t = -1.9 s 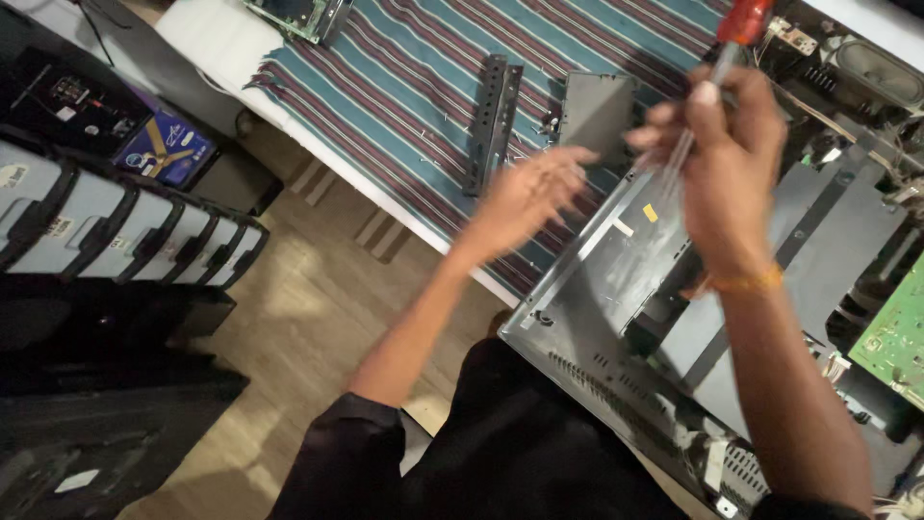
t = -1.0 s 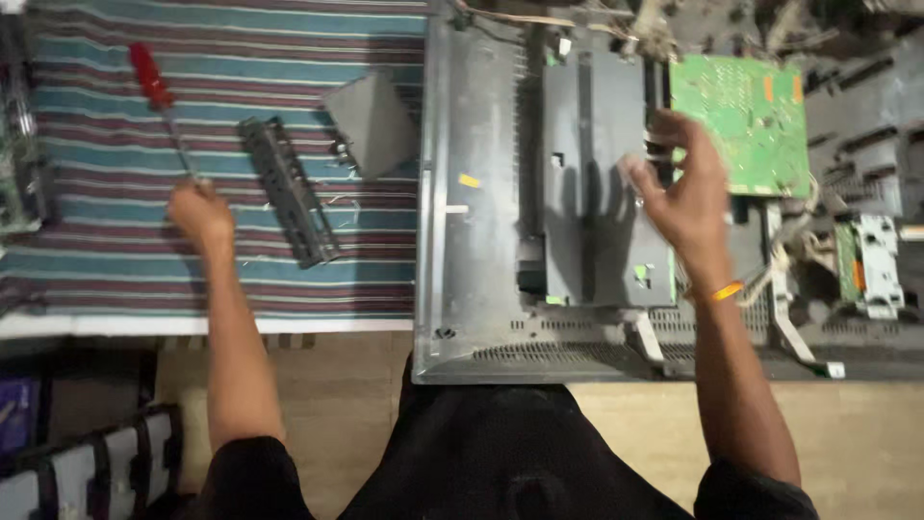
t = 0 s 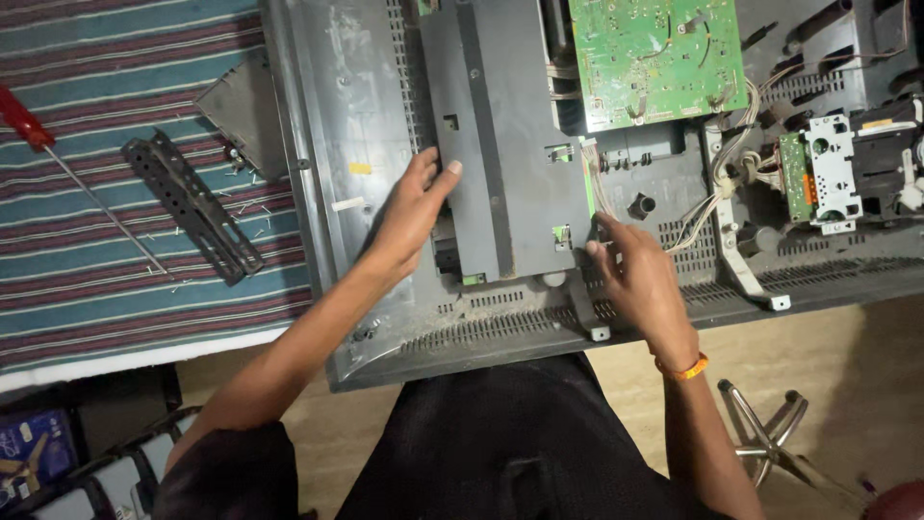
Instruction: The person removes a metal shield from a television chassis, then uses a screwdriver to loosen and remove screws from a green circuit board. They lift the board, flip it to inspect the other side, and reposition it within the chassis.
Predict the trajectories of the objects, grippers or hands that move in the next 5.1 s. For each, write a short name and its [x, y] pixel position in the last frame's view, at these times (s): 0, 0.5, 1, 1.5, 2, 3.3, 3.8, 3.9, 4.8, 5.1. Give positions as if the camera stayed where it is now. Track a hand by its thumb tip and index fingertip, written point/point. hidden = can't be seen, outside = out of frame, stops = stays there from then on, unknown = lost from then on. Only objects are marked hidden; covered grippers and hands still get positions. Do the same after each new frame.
large dark gray shield cover: [502, 130] [501, 127] [499, 125] [520, 116] [661, 78] [746, 91] stops
long green and tan circuit board: hidden hidden hidden [438, 147] [438, 147] [502, 138] [507, 133] stops
left hand: [456, 168]/[440, 150] [450, 153]/[449, 149] [449, 157]/[447, 149] [495, 154]/[463, 127] [680, 244]/[683, 196] [434, 152]/[433, 146] [433, 151]/[435, 148] [434, 149]/[437, 148] [440, 147]/[441, 147] [443, 146]/[445, 145]
right hand: [590, 245]/[599, 214] [594, 229]/[598, 204] [594, 238]/[595, 211] [611, 190]/[614, 159] [723, 192]/[762, 151] [623, 182]/[645, 140] [584, 172]/[583, 157] [580, 171]/[585, 161] [592, 162]/[590, 164] [595, 163]/[593, 165]

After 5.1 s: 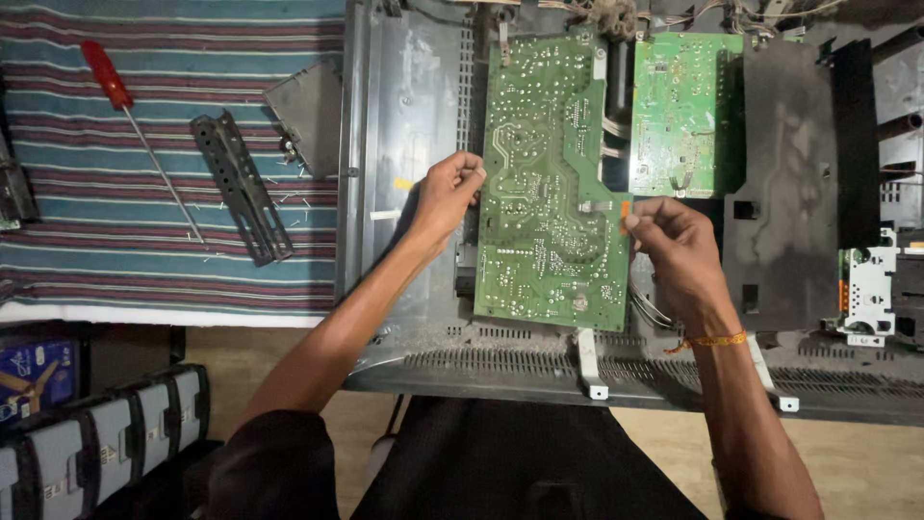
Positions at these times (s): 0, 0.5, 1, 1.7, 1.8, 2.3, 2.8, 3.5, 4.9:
long green and tan circuit board: [552, 182] [551, 184] [551, 183] [550, 181] [548, 181] [547, 180] [551, 180] [565, 201] [682, 202]
left hand: [484, 172]/[486, 172] [485, 179]/[484, 180] [484, 177]/[487, 181] [487, 172]/[489, 176] [489, 173]/[490, 176] [499, 217]/[480, 226] [496, 226]/[479, 231] [496, 193]/[487, 206] [631, 409]/[605, 402]
right hand: [629, 222]/[626, 222] [628, 224]/[625, 226] [629, 224]/[633, 227] [626, 226]/[623, 228] [625, 228]/[620, 230] [625, 222]/[623, 226] [623, 225]/[621, 229] [655, 231]/[648, 233] [768, 283]/[759, 274]

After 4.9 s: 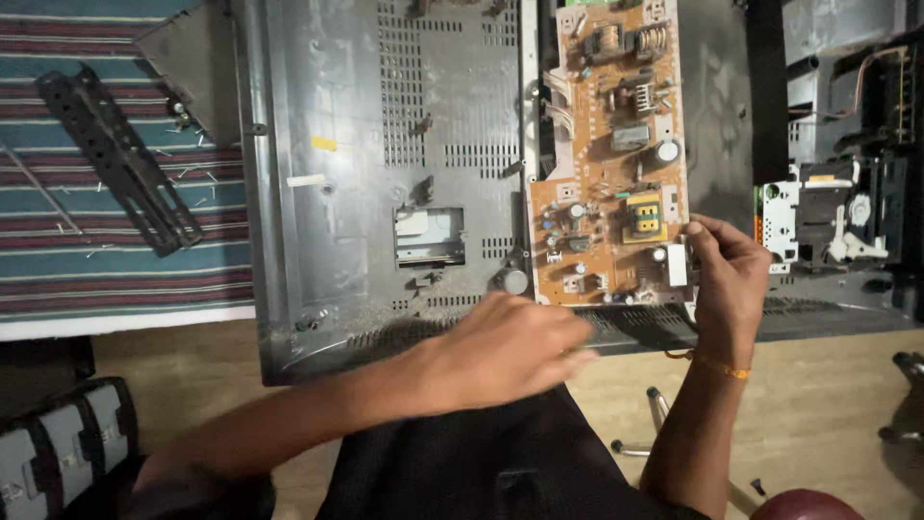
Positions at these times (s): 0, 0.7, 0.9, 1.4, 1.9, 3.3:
long green and tan circuit board: [614, 152] [604, 162] [601, 159] [593, 159] [589, 160] [599, 161]
left hand: [580, 358]/[555, 355] [423, 269]/[417, 265] [438, 266]/[427, 263] [499, 250]/[478, 242] [499, 250]/[479, 244] [570, 267]/[575, 207]
right hand: [693, 225]/[684, 217] [683, 161]/[676, 165] [651, 150]/[661, 155] [653, 156]/[648, 150] [641, 250]/[658, 221] [615, 300]/[666, 233]

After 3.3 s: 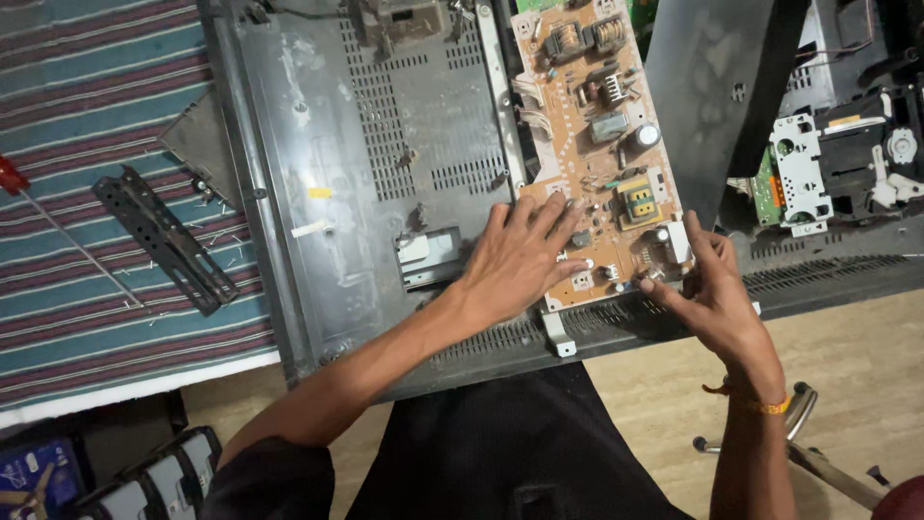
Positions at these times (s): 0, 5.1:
left hand: [583, 265]/[577, 203] outside

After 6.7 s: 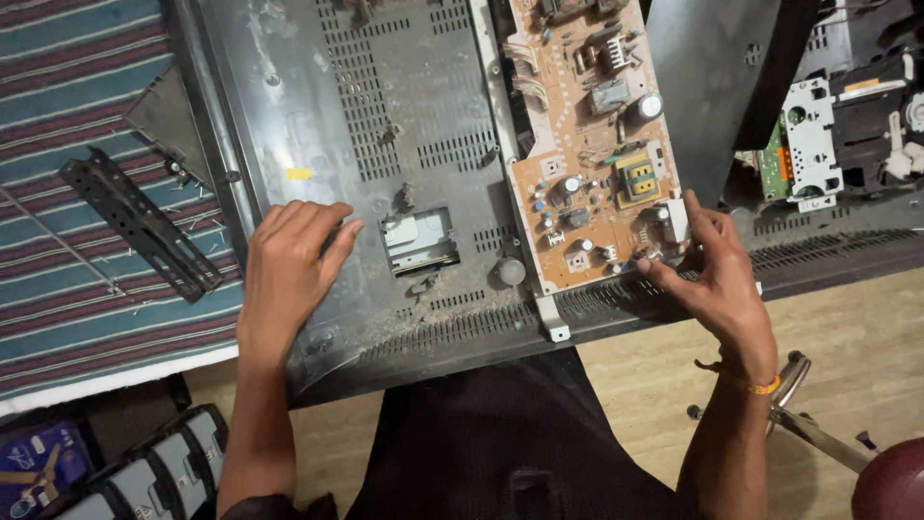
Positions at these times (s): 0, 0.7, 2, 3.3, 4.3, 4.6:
left hand: [354, 227]/[341, 214] [329, 207]/[322, 203] stops

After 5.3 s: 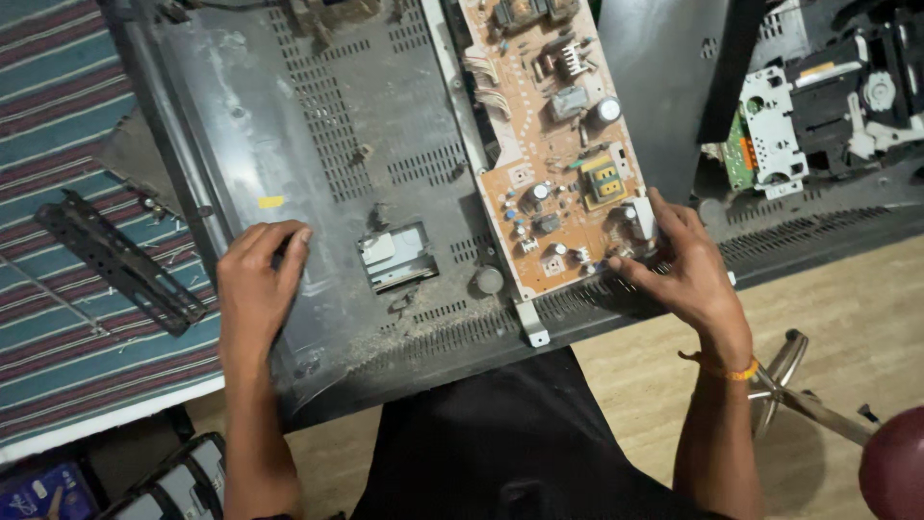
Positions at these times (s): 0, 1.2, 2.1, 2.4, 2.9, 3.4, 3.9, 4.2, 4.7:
long green and tan circuit board: [556, 130] [549, 131] [548, 130] [548, 130] [548, 130] [549, 129] [506, 127] [449, 129] [487, 112]
left hand: [305, 234]/[299, 228] [301, 231]/[295, 225] [301, 231]/[296, 227] [299, 231]/[295, 226] [297, 230]/[294, 225] [329, 244]/[320, 232] [432, 218]/[428, 194] [391, 190]/[397, 159] [475, 112]/[434, 108]
right hand: [614, 266]/[650, 190] [654, 223]/[651, 195] [736, 206]/[704, 240] [751, 222]/[712, 253] [673, 213]/[678, 197] [633, 221]/[649, 202] [511, 247]/[562, 215] [460, 311]/[489, 228] [553, 164]/[523, 164]

